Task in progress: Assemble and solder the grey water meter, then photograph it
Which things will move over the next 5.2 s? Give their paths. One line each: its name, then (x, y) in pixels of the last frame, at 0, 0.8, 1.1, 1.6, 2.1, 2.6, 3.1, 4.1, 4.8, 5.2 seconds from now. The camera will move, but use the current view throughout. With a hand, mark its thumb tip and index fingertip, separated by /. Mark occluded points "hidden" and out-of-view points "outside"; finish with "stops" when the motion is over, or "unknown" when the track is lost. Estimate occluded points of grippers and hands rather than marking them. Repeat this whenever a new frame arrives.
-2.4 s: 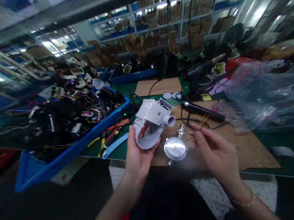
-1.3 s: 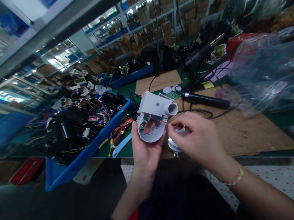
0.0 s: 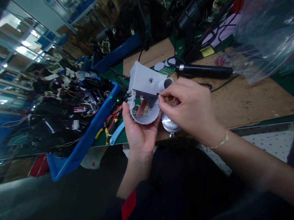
grey plastic meter housing: (146, 93) (147, 93) (147, 93) (147, 94) (147, 94) (146, 93) (147, 93) (188, 95) (183, 103) (185, 105)
bunch of thin coloured wires: (158, 95) (159, 95) (158, 97) (158, 97) (159, 98) (158, 97) (159, 97) hidden hidden (160, 86)
left hand: (125, 101)/(139, 95) (127, 102)/(140, 95) (126, 103)/(140, 96) (126, 103)/(139, 96) (126, 103)/(140, 96) (126, 102)/(141, 97) (126, 103)/(141, 97) (202, 128)/(170, 91) (165, 86)/(169, 87) (157, 76)/(155, 79)
right hand: (164, 97)/(163, 100) (164, 97)/(166, 101) (163, 100)/(165, 102) (164, 100)/(165, 103) (165, 98)/(166, 102) (162, 97)/(163, 100) (163, 100)/(164, 103) (196, 87)/(183, 93) (188, 93)/(179, 89) (189, 92)/(179, 89)

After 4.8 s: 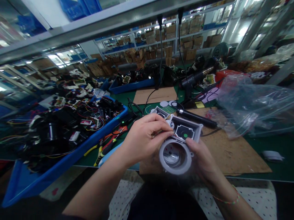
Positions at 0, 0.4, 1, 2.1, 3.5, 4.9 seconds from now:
grey plastic meter housing: (181, 144) (182, 146) (183, 146) (175, 144) (173, 144) (160, 142)
round metal water meter body: (173, 155) (173, 155) (173, 155) (173, 155) (173, 155) (183, 151)
bunch of thin coloured wires: hidden (168, 131) (171, 129) (165, 130) (162, 134) (146, 128)
left hand: (172, 132)/(174, 133) (168, 124)/(166, 125) (169, 121)/(169, 122) (164, 124)/(164, 125) (165, 139)/(160, 128) (161, 156)/(152, 131)
right hand: (185, 138)/(179, 131) (186, 138)/(179, 131) (186, 136)/(177, 136) (176, 134)/(182, 130) (174, 144)/(185, 135) (173, 150)/(175, 138)

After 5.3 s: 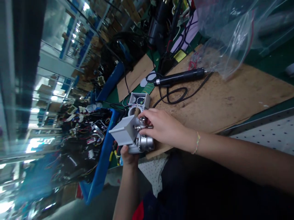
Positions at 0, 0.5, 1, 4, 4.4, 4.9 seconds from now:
grey plastic meter housing: (125, 133) (124, 135) (123, 136) (132, 136) (155, 132) (154, 134)
round metal water meter body: (145, 140) (140, 145) (144, 142) (148, 143) (145, 144) (144, 143)
bunch of thin coloured wires: hidden hidden hidden (114, 127) (140, 123) (139, 120)
right hand: (140, 132)/(139, 120) (134, 142)/(131, 129) (141, 138)/(139, 124) (148, 139)/(143, 127) (177, 118)/(170, 108) (155, 119)/(152, 114)

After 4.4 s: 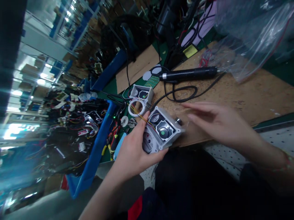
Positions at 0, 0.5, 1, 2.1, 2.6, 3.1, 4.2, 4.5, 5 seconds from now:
grey plastic meter housing: (159, 130) (159, 132) (161, 130) (148, 139) (148, 136) (153, 135) (156, 135) (159, 134) (158, 133)
round metal water meter body: (149, 142) (150, 142) (150, 142) (145, 146) (149, 144) (150, 144) (147, 144) (151, 144) (154, 147)
bunch of thin coloured wires: (143, 119) (143, 116) (144, 115) (144, 112) (145, 107) (155, 103) (152, 106) (155, 104) (144, 109)
left hand: (165, 149)/(150, 113) (163, 148)/(151, 112) (168, 149)/(150, 110) (164, 159)/(133, 133) (163, 161)/(138, 132) (165, 159)/(139, 130) (166, 157)/(137, 131) (166, 157)/(139, 132) (171, 156)/(139, 140)
right hand: (185, 117)/(178, 105) (163, 115)/(158, 110) (165, 117)/(160, 110) (144, 119)/(144, 121) (147, 112)/(145, 117) (151, 105)/(155, 100) (169, 127)/(168, 113) (170, 128)/(167, 114) (168, 118)/(164, 112)

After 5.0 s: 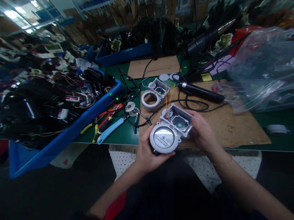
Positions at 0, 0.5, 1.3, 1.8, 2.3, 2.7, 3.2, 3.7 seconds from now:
grey plastic meter housing: (171, 127) (172, 118) (163, 112) (168, 108) (164, 108) (166, 107) (169, 106) (177, 126)
round metal water meter body: (163, 138) (167, 129) (170, 126) (169, 132) (157, 130) (160, 131) (162, 129) (168, 138)
bunch of thin coloured wires: (168, 103) (164, 93) hidden hidden hidden hidden hidden (166, 101)
left hand: (171, 152)/(151, 127) (172, 141)/(153, 122) (167, 130)/(151, 117) (155, 125)/(164, 124) (147, 124)/(158, 119) (149, 124)/(159, 120) (152, 123)/(163, 119) (174, 151)/(167, 136)
right hand: (190, 117)/(182, 112) (189, 103)/(178, 105) (233, 131)/(223, 126) (232, 134)/(222, 129) (228, 133)/(218, 129) (224, 132)/(217, 130) (222, 134)/(215, 130) (218, 133)/(216, 129)

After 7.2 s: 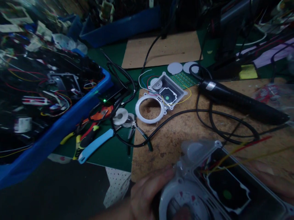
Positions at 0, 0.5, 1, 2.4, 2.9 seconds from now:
bunch of thin coloured wires: (232, 154) (234, 156) (232, 157) (226, 152) hidden
left hand: (173, 205)/(170, 175) (178, 210)/(167, 173) (173, 205)/(166, 176) (170, 199)/(164, 174) unknown
right hand: (257, 213)/(244, 168) outside/(251, 173) outside/(242, 170) unknown

